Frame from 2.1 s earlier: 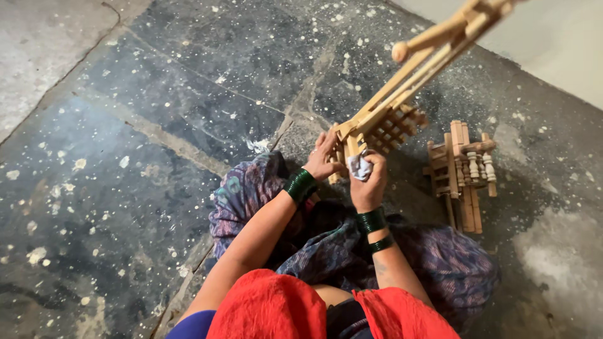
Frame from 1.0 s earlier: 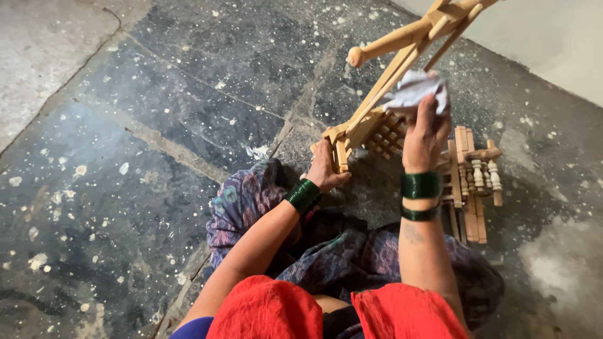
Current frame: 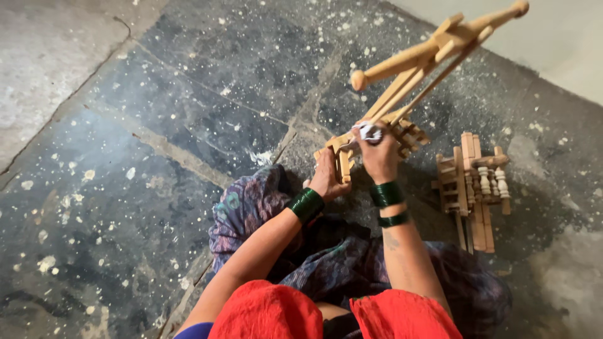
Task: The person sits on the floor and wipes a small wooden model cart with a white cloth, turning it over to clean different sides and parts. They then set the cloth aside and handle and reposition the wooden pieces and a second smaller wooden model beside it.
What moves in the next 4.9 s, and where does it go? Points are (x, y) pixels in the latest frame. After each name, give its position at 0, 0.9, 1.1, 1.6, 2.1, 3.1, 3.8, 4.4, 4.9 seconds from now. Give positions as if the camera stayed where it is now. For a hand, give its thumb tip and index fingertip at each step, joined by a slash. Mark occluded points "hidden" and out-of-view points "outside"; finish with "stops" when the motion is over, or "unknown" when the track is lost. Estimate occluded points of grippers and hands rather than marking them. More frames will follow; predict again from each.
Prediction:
light wooden model cart with long yoke: (373, 121) (377, 129) (376, 130) (372, 123) (372, 125) (373, 140) (377, 128) (383, 128) (379, 134)
white cloth: (368, 133) (430, 108) (407, 127) (367, 140) (362, 147) (419, 177) (415, 157) (415, 169) (437, 135)
left hand: (348, 181)/(334, 143) (347, 180)/(337, 139) (348, 182)/(337, 141) (345, 175)/(337, 135) (338, 171)/(328, 125) (333, 162)/(332, 127) (338, 136)/(340, 126) (340, 134)/(347, 122) (343, 139)/(346, 127)
right hand: (355, 130)/(361, 123) (421, 102)/(421, 100) (402, 120)/(410, 119) (361, 138)/(364, 134) (368, 154)/(361, 140) (410, 174)/(422, 168) (414, 157)/(425, 151) (411, 169)/(424, 164) (425, 142)/(435, 128)

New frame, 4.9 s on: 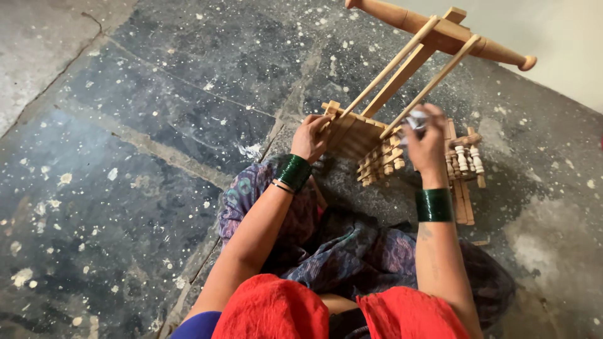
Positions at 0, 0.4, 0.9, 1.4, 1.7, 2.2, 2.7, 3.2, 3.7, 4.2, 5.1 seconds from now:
light wooden model cart with long yoke: (363, 122) (358, 125) (354, 129) (353, 127) stops
white cloth: (416, 120) (401, 134) (417, 133) (400, 131) (397, 155) (405, 164) (397, 186) (394, 188) (382, 171) (384, 155) (401, 173)
left hand: (328, 129)/(331, 118) (325, 133)/(328, 122) (318, 136)/(318, 125) (314, 136)/(316, 124) (313, 133)/(316, 123) stops
right hand: (406, 126)/(414, 113) (395, 135)/(390, 127) (427, 126)/(415, 124) (403, 125)/(392, 128) (402, 154)/(401, 139) (405, 167)/(403, 152) (397, 187)/(391, 175) (397, 191)/(395, 178) (385, 169)/(387, 160) (391, 156)/(391, 149) (412, 178)/(412, 167)

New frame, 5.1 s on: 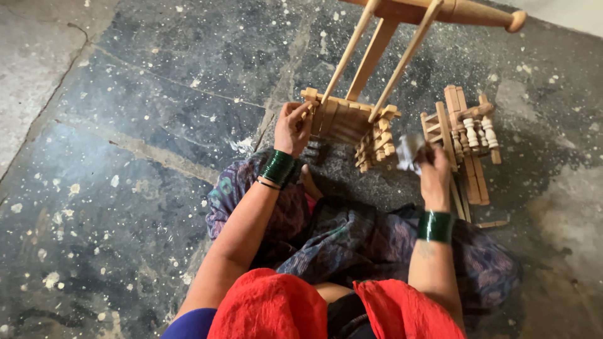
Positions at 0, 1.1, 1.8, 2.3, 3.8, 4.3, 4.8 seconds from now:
light wooden model cart with long yoke: (350, 105) (350, 102) (351, 104) (360, 96) (364, 97) (362, 99) (357, 104)
white cloth: (409, 152) (408, 147) (416, 124) (335, 95) (362, 92) (359, 98) (383, 111)
left hand: (309, 115)/(310, 103) (311, 112)/(313, 101) (313, 117)/(316, 102) (321, 116)/(323, 100) stops
right hand: (421, 155)/(420, 143) (409, 152)/(407, 144) (433, 138)/(433, 123) (348, 108)/(335, 98) (359, 107)/(354, 91) (364, 125)/(353, 106) (378, 136)/(376, 122)

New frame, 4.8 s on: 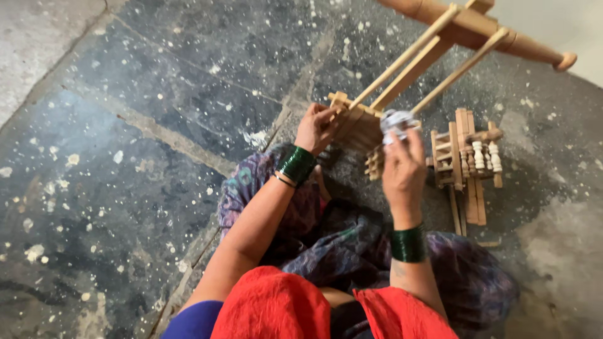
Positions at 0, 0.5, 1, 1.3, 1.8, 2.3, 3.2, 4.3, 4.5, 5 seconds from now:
light wooden model cart with long yoke: (371, 113) (368, 117) (363, 117) (362, 118) (368, 117) (374, 119) (375, 118) (374, 111) (375, 108) (385, 102)
white cloth: (398, 123) (430, 130) (413, 161) (405, 157) (389, 150) (333, 131) (342, 153) hidden hidden hidden
left hand: (337, 122)/(339, 109) (328, 124)/(337, 109) (322, 121)/(328, 109) (318, 123)/(326, 109) (328, 118)/(333, 112) (328, 109)/(340, 114) (328, 111)/(342, 115) (330, 110)/(325, 97) (337, 119)/(313, 97) (336, 132)/(326, 131)
right hand: (390, 147)/(389, 133) (435, 145)/(446, 125) (418, 166)/(421, 154) (389, 173)/(387, 156) (398, 163)/(403, 154) (330, 153)/(325, 148) (348, 164)/(342, 161) (374, 157)/(381, 154) (376, 155)/(384, 152) (386, 151)/(390, 155)

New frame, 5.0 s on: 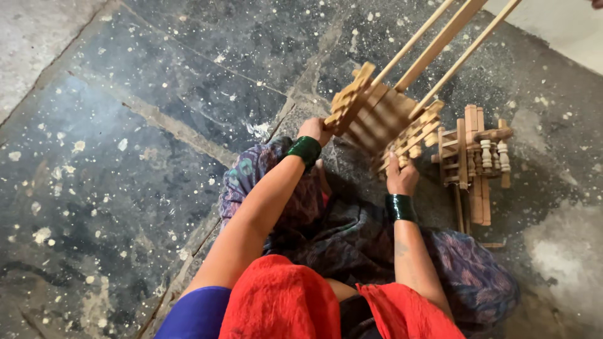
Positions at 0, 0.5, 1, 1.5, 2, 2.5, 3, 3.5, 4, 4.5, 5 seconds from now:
light wooden model cart with long yoke: (392, 96) (381, 100) (371, 106) (369, 105) (372, 105) (381, 108) stops
white cloth: hidden (390, 155) (391, 157) (418, 157) (400, 186) (354, 177) (373, 177) (386, 137) (380, 127) (379, 107) (377, 136)
left hand: (341, 126)/(332, 124) (337, 125)/(331, 125) (333, 122)/(328, 124) (343, 125)/(331, 122) (340, 127)/(336, 115) (362, 140)/(351, 123) (369, 152)/(360, 135) (365, 150)/(355, 129) (358, 153)/(342, 119) (365, 165)/(338, 127) (351, 155)/(338, 124)
right hand: (391, 147)/(395, 151) (392, 136)/(394, 146) (392, 129)/(393, 143) (426, 149)/(433, 143) (398, 173)/(403, 165) (358, 151)/(356, 147) (366, 156)/(363, 158) (383, 150)/(393, 140) (363, 146)/(372, 127) (357, 127)/(363, 93) (353, 152)/(364, 132)

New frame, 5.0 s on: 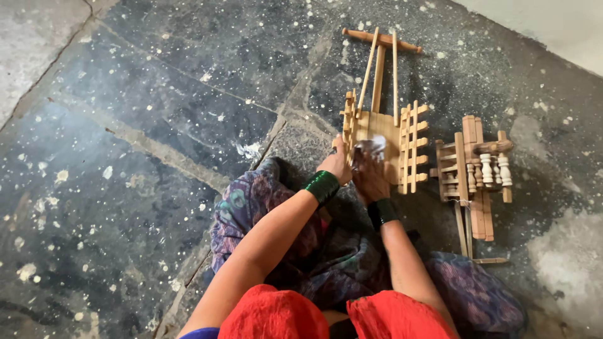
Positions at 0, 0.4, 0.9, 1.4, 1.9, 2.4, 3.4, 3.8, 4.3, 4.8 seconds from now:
white cloth: (373, 147) (392, 137) (387, 128) (371, 125) (386, 135) (391, 111) (345, 115) (345, 116) (353, 136) (378, 158)
left hand: (347, 166)/(333, 134) (353, 167)/(336, 134) (354, 168)/(333, 133) (349, 166)/(333, 134) (352, 166)/(352, 129) (351, 171)/(352, 153) (347, 119)/(354, 121) (349, 126)/(351, 131) (347, 117)/(361, 130) (369, 137)/(356, 129)
right hand: (349, 165)/(359, 143) (360, 145)/(382, 126) (354, 136)/(369, 116) (349, 144)/(351, 119) (357, 150)/(366, 127) (363, 124)/(377, 104) (337, 118)/(346, 94) (345, 83)/(361, 63) (336, 156)/(341, 138) (379, 168)/(385, 153)

